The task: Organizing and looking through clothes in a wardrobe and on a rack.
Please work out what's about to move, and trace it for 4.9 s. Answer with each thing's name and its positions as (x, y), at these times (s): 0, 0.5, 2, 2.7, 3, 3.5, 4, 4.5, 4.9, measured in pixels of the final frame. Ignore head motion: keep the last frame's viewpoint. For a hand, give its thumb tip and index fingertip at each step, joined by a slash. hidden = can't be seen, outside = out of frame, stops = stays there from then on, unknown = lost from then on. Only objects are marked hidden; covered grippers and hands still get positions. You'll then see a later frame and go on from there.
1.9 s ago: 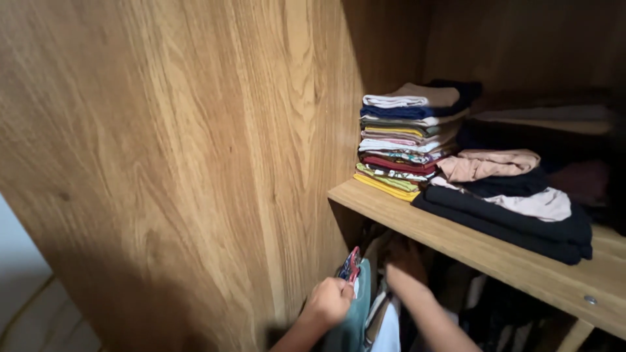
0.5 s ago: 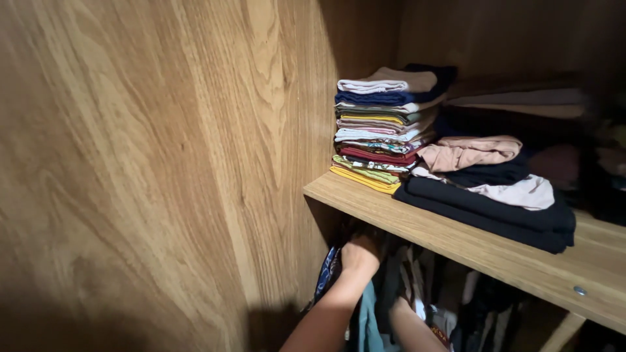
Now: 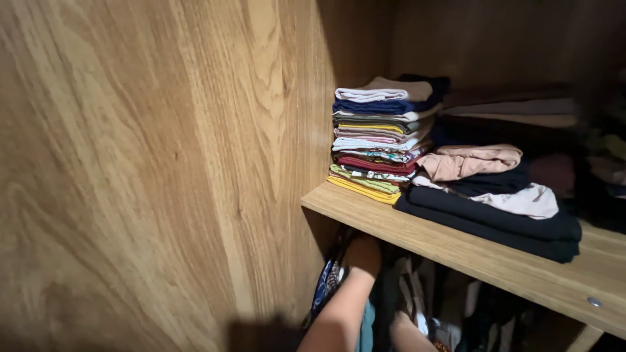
teal hanging garment: (367, 325) (360, 327) hidden (354, 334) (358, 327) hidden hidden hidden hidden
pale blue hanging shirt: (402, 325) (402, 325) (402, 325) (391, 321) (394, 328) (394, 328) (392, 344) (389, 337) (385, 322)
left hand: (375, 242)/(372, 243) (374, 244)/(373, 243) (372, 273)/(375, 246) (382, 272)/(379, 251) (385, 278)/(377, 257) (390, 242)/(380, 219) (391, 200)/(384, 189) (390, 201)/(384, 188) (400, 213)/(400, 197)

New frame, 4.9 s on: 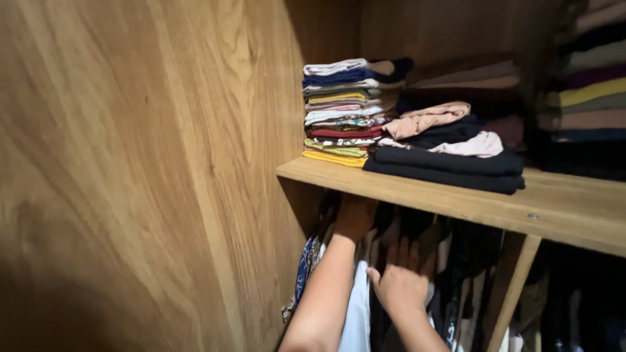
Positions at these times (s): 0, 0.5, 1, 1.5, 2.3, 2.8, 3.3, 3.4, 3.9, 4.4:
pale blue hanging shirt: (358, 313) (363, 305) (369, 307) (377, 315) (377, 315) hidden hidden hidden hidden (369, 316)
left hand: (378, 205)/(376, 189) (382, 202)/(381, 189) (388, 204)/(384, 191) (429, 214)/(425, 199) (425, 221)/(417, 202) (453, 223)/(447, 204) (450, 228)/(442, 204) (450, 229)/(442, 208) (430, 226)/(424, 207) (398, 213)/(396, 201)
right hand: (367, 272)/(396, 238) (371, 272)/(400, 236) (376, 279)/(404, 243) (387, 288)/(404, 275) (390, 287)/(407, 269) (400, 297)/(416, 268) (395, 307)/(408, 275) (395, 309)/(408, 277) (392, 309)/(410, 272) (392, 308)/(412, 269)

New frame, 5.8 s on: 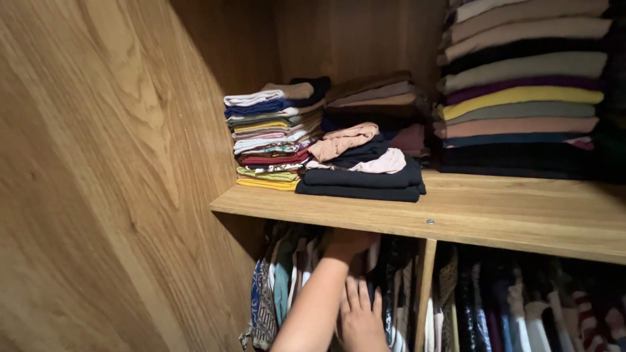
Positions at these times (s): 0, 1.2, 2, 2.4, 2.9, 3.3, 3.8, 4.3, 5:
left hand: (377, 223)/(374, 205) (378, 222)/(372, 205) (383, 217)/(383, 203) (389, 218)/(388, 202) (384, 218)/(383, 205) (393, 222)/(393, 208) (405, 220)/(404, 199) (375, 214)/(372, 195) (386, 225)/(378, 200)
right hand: (334, 319)/(342, 281) (338, 330)/(341, 286) (355, 340)/(351, 290) (356, 338)/(353, 290) (356, 340)/(352, 291) (355, 339)/(353, 290) (359, 335)/(355, 291) (358, 337)/(355, 285) (357, 333)/(355, 284)

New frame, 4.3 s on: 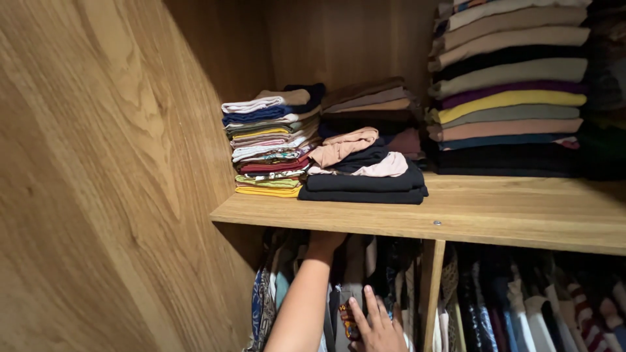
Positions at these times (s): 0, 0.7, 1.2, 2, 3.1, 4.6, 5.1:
left hand: (368, 221)/(364, 202) (379, 232)/(370, 207) (375, 227)/(370, 208) (399, 232)/(392, 210) (400, 237)/(392, 220) (403, 244)/(400, 221) (412, 264)/(418, 233)
right hand: (355, 347)/(350, 294) (354, 343)/(350, 293) (357, 344)/(352, 294) (432, 338)/(434, 339) (423, 253)/(426, 232) (425, 265)/(441, 225) (433, 271)/(445, 233)

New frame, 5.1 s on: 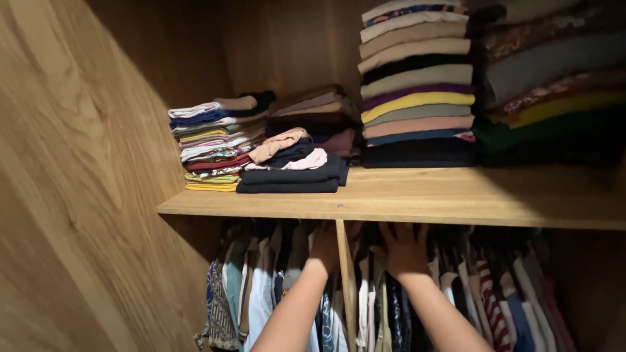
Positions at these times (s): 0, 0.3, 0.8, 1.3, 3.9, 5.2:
left hand: (355, 244)/(360, 217) (360, 248)/(364, 219) (356, 244)/(364, 222) (312, 273)/(313, 260) (416, 336)/(416, 300) (418, 289)/(407, 253)
right hand: (372, 249)/(381, 216) (372, 247)/(377, 215) (404, 248)/(427, 216) (409, 289)/(425, 275) unknown

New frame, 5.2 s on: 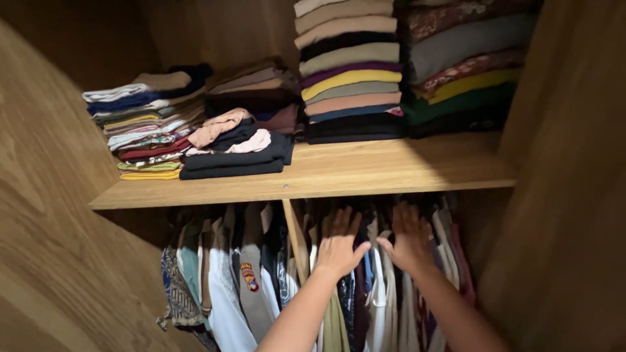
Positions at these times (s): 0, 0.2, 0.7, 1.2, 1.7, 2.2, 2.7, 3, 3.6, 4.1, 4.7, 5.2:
left hand: (367, 242)/(356, 213) (369, 250)/(359, 220) (388, 265)/(386, 238) (398, 270)/(392, 240) (411, 273)/(416, 245) (421, 277)/(422, 247) outside unknown
right hand: (378, 237)/(396, 206) (384, 234)/(405, 208) (409, 236)/(431, 213) (414, 253)/(437, 228) (413, 266)/(426, 242) (434, 310)/(453, 284) unknown

